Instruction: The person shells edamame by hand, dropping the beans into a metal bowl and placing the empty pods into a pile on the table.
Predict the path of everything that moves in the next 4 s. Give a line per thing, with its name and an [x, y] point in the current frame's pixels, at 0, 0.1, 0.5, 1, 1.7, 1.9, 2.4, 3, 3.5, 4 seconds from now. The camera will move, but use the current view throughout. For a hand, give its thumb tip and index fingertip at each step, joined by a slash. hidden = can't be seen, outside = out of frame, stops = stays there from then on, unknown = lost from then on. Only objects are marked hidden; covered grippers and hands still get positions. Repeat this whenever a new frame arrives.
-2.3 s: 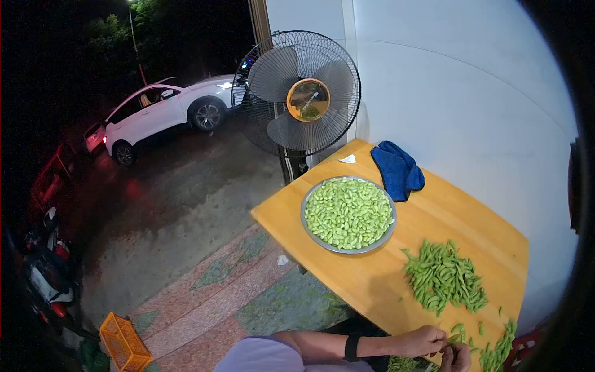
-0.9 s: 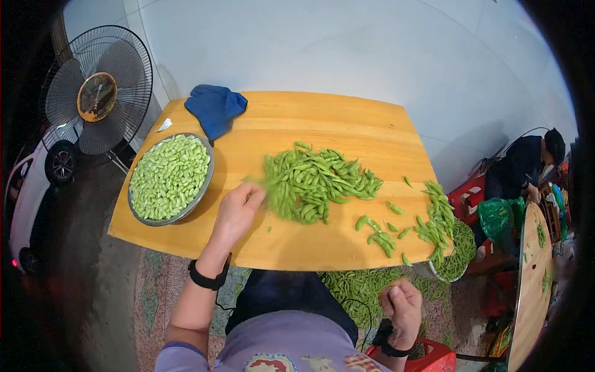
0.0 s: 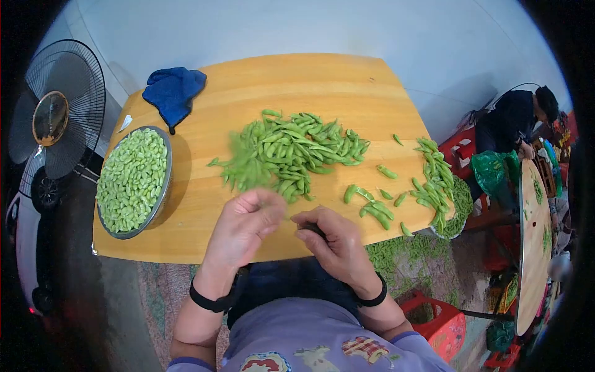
small black shelling tool: [313, 229] [313, 231] [322, 246] [343, 263] [358, 270] [357, 274] [374, 269] [305, 232] [305, 240] [304, 252]
green edamame pod: hidden [293, 220] [304, 243] [330, 259] [334, 263] [335, 265] [365, 226] stops
green edamame pod: hidden hidden hidden hidden hidden hidden hidden [285, 222] [284, 229] [286, 250]
left hand: [278, 209]/[279, 203] [287, 212]/[288, 206] [300, 232]/[302, 227] [327, 258]/[321, 260] [337, 268]/[336, 260] [333, 267]/[338, 260] [265, 204]/[253, 207] [277, 241]/[270, 243] [284, 247]/[275, 247] [283, 236]/[281, 237]
right hand: [299, 236]/[301, 220] [300, 237]/[302, 221] [311, 248]/[314, 240] [332, 266]/[332, 265] [343, 274]/[344, 271] [344, 279]/[344, 274] [361, 273]/[366, 252] [291, 235]/[286, 230] [293, 247]/[295, 236] [291, 259]/[291, 249]

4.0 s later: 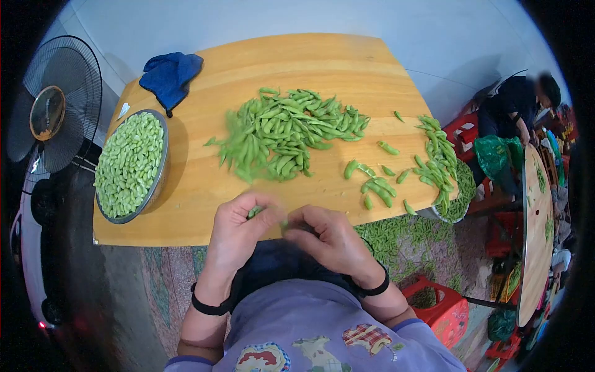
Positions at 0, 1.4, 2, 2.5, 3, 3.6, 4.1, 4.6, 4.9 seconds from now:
small black shelling tool: [303, 228] hidden [346, 226] [346, 233] [345, 255] [343, 241] [340, 256] [403, 248] [357, 238]
green edamame pod: [284, 225] hidden [320, 223] [324, 219] [328, 252] [333, 221] [331, 238] [371, 213] [371, 213]
left hand: [280, 211]/[278, 211] [319, 233]/[311, 234] [311, 218]/[312, 207] [314, 221]/[313, 210] [321, 242]/[324, 239] [326, 229]/[325, 241] [321, 247]/[329, 244] [243, 184]/[241, 179] [248, 173]/[248, 167]
right hand: [289, 235]/[290, 225] [319, 254]/[321, 238] [332, 230]/[328, 229] [330, 234]/[329, 231] [335, 265]/[331, 258] [332, 242]/[335, 231] [329, 255]/[329, 241] [415, 248]/[405, 239] [348, 239]/[346, 233]

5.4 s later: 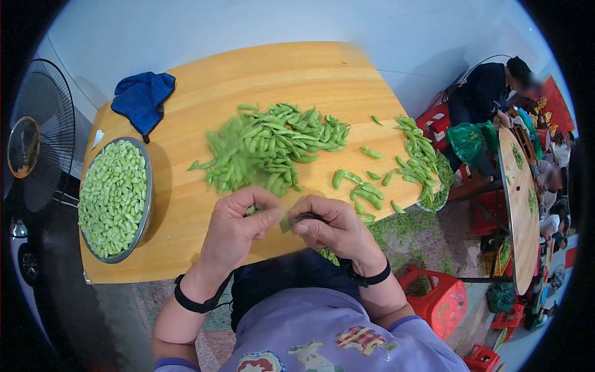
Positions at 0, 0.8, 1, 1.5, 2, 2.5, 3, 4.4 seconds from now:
small black shelling tool: [309, 218] [324, 233] [324, 238] [332, 234] [311, 245] [307, 246] [334, 236] [331, 238]
green edamame pod: [286, 223] [299, 240] [305, 222] [306, 226] [297, 229] [292, 227] [310, 224] [312, 249]
left hand: [279, 212]/[277, 207] [295, 229]/[295, 228] [306, 222]/[303, 226] [299, 217]/[303, 223] [292, 216]/[301, 219] [287, 224]/[293, 220] [256, 240]/[267, 235] [211, 245]/[210, 242]
right hand: [297, 228]/[290, 223] [309, 248]/[304, 240] [309, 241]/[314, 233] [311, 239]/[316, 231] [306, 242]/[308, 234] [297, 243]/[298, 236] [324, 233]/[329, 223] [321, 243]/[313, 242]

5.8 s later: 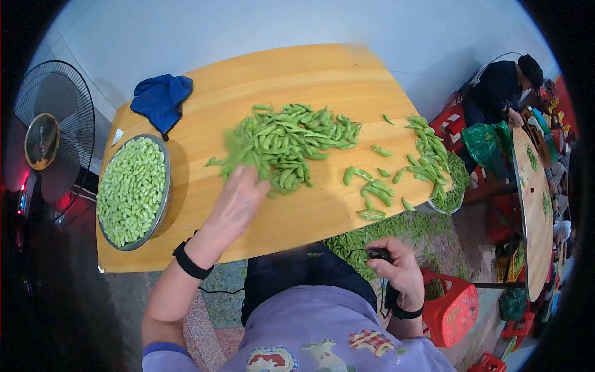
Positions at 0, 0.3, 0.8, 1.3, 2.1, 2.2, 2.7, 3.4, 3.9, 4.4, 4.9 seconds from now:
small black shelling tool: [377, 254] [353, 231] [358, 229] [365, 224] [361, 228] [359, 225] [348, 245] [402, 233] [410, 209] [417, 185] [370, 185]
green edamame pod: hidden [306, 209] [337, 224] [340, 229] [337, 240] [336, 238] [330, 237] hidden hidden hidden hidden
green edamame pod: hidden hidden hidden hidden hidden hidden hidden hidden hidden [359, 124] [356, 178]
bunch of empty edamame pods: [374, 186] [374, 186] [374, 186] [374, 186] [374, 186] [374, 186] [374, 186] [374, 186] [432, 168] hidden hidden
left hand: [256, 194]/[260, 188] [299, 215]/[306, 214] [324, 230]/[324, 232] [324, 224]/[333, 240] [328, 230]/[336, 233] [331, 229]/[339, 231] [326, 235]/[328, 230] [313, 220]/[309, 226] [350, 125]/[344, 122] [360, 122]/[356, 127] [361, 162]/[354, 159]
right hand: [369, 264]/[367, 251] [342, 244]/[338, 230] [346, 235]/[343, 224] [354, 230]/[349, 228] [350, 235]/[347, 233] [350, 229]/[345, 229] [341, 248]/[343, 238] [395, 235]/[397, 208] [413, 176]/[413, 169] [408, 187]/[407, 181] [360, 191]/[359, 182]

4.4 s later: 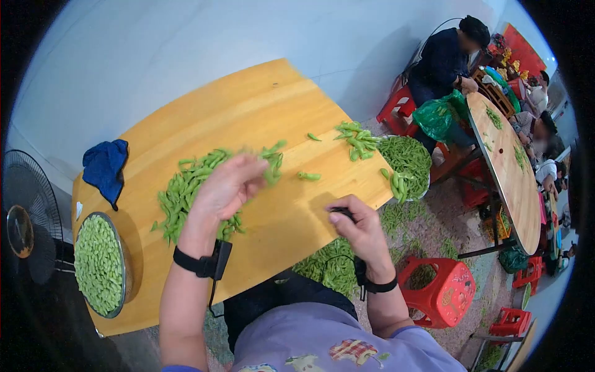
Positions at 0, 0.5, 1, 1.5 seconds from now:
small black shelling tool: [341, 213] [286, 228] [288, 236] [296, 249]
green edamame pod: [264, 166] [267, 226] [270, 231] [281, 261]
left hand: [264, 164]/[262, 170] [267, 211]/[261, 209] [274, 220]/[270, 220] [269, 241]/[269, 238]
right hand: [331, 218]/[330, 211] [275, 238]/[275, 227] [278, 245]/[278, 235] [291, 259]/[283, 253]

